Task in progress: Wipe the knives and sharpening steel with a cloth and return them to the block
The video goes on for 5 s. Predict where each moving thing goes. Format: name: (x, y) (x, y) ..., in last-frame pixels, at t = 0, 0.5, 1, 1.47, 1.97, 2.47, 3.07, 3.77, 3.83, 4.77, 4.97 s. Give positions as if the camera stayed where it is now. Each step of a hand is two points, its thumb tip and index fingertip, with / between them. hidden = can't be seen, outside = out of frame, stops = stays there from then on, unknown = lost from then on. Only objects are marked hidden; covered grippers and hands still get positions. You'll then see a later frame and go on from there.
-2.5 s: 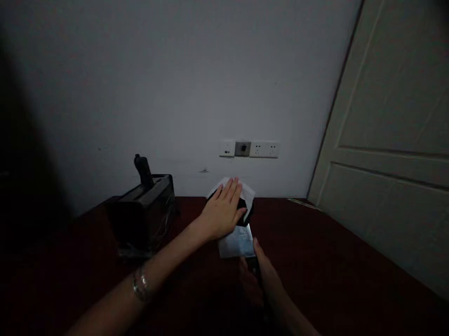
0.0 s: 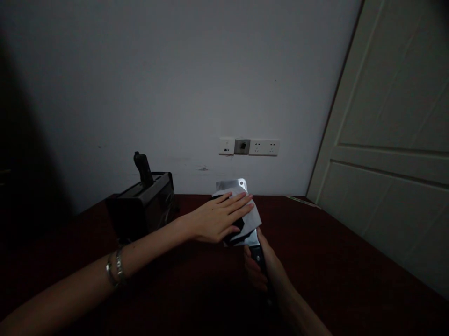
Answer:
steel cleaver with black handle: (241, 228) (240, 230) (239, 232) (241, 235) (243, 231) (241, 229) (240, 228) (237, 233) (239, 233) (237, 238) (233, 239)
black and white cloth: (240, 216) (243, 216) (240, 210) (237, 204) (247, 224) (242, 217) (246, 216) (230, 199) (235, 202) (228, 210) (232, 225)

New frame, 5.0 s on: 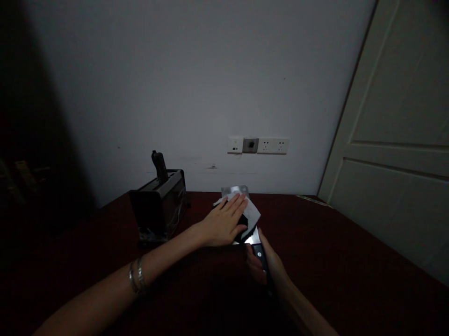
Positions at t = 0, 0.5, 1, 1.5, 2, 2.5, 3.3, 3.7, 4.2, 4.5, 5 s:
black and white cloth: (241, 217) (241, 217) (234, 205) (240, 213) (244, 217) (240, 209) (249, 223) (255, 224) (251, 229) (256, 226) (258, 228)
left hand: (244, 225)/(247, 200) (242, 226)/(245, 203) (235, 212)/(238, 194) (243, 218)/(246, 197) (243, 221)/(249, 198) (238, 208)/(242, 188) (241, 225)/(245, 198) (256, 233)/(259, 205) (245, 237)/(254, 208) (258, 235)/(263, 207) (261, 238)/(260, 203)

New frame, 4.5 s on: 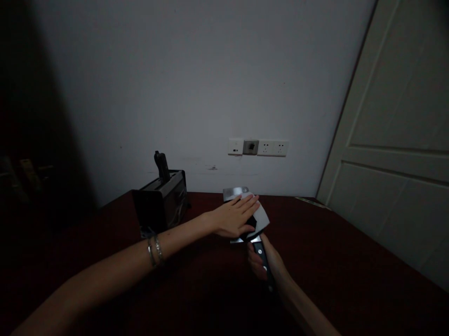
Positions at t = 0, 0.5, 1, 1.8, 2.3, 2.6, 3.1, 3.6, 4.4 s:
steel cleaver with black handle: (243, 228) (244, 226) (243, 227) (243, 221) (250, 218) (248, 217) (238, 210) (233, 212) (225, 208)
black and white cloth: (251, 217) (253, 219) (249, 214) (220, 183) (224, 231) (207, 267) stops
left hand: (256, 233)/(262, 207) (259, 236)/(259, 202) (254, 228)/(252, 197) (219, 177)/(222, 180) (227, 224)/(224, 219) (227, 222)/(225, 225) (224, 225)/(230, 249) (226, 226)/(237, 234) (222, 220)/(226, 241)
right hand: (255, 228)/(250, 250) (257, 226)/(256, 255) (258, 228)/(250, 249) (258, 223)/(252, 247) (264, 221)/(255, 241) (260, 219)/(252, 240) (248, 210)/(239, 228) (239, 218)/(228, 233) (243, 217)/(228, 231)

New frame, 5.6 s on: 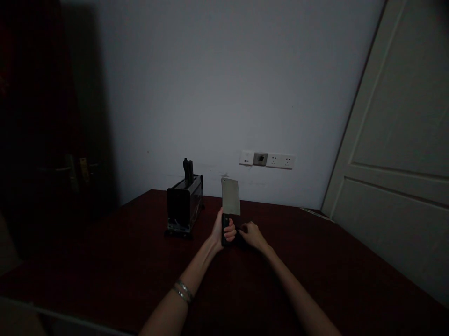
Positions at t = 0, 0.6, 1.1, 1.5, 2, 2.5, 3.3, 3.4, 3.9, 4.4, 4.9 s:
steel cleaver with black handle: (230, 204) (232, 204) (232, 206) (238, 208) (234, 201) (236, 203) (243, 207) (246, 210) (241, 206) (240, 200) (239, 199)
black and white cloth: hidden (257, 190) (234, 195) (241, 184) (238, 200) (242, 208) (246, 188) (252, 175) (241, 190) (240, 208) (251, 203)
left hand: (223, 208)/(228, 225) (224, 208)/(226, 225) (225, 210)/(226, 228) (228, 212)/(229, 232) (225, 211)/(227, 231) (226, 211)/(228, 232) (233, 214)/(233, 237) (234, 214)/(235, 238) (231, 214)/(233, 236) (232, 215)/(231, 234) (228, 211)/(231, 234)

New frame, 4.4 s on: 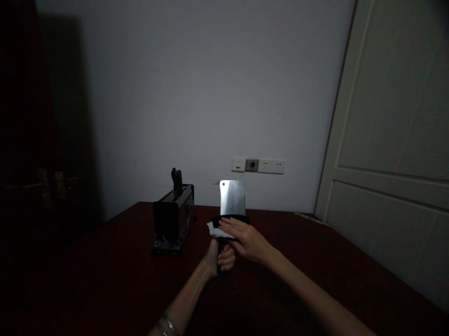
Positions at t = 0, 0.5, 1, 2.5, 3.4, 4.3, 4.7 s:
steel cleaver with black handle: (232, 211) (231, 210) (238, 217) (234, 209) (240, 221) (235, 220) (237, 213)
black and white cloth: (227, 227) (238, 220) (246, 183) (232, 223) (241, 186) (245, 209) (244, 220)
right hand: (230, 236)/(217, 223) (241, 230)/(229, 216) (242, 195)/(234, 184) (232, 234)/(222, 220) (235, 192)/(229, 182) (244, 218)/(235, 205) (247, 233)/(235, 218)

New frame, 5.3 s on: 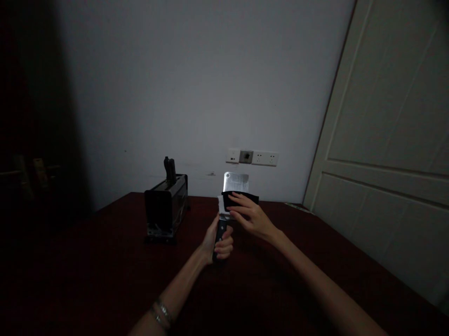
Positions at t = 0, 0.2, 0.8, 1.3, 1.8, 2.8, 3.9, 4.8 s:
steel cleaver with black handle: (232, 203) (232, 203) (234, 201) (235, 201) (238, 202) (244, 202) (232, 201) (224, 201)
black and white cloth: (238, 203) (240, 205) (238, 204) (237, 203) (238, 203) (238, 199) (262, 194) (234, 203)
left hand: (220, 214)/(222, 238) (220, 214)/(222, 237) (229, 228)/(226, 236) (236, 240)/(226, 236) (238, 241)/(228, 237) (239, 241)/(232, 238) (236, 223)/(230, 229) (236, 224)/(232, 230)
right hand: (234, 214)/(226, 210) (235, 213)/(230, 214) (232, 217)/(226, 206) (230, 216)/(225, 208) (230, 217)/(227, 209) (228, 210)/(224, 207) (269, 184)/(266, 186) (230, 215)/(227, 208)

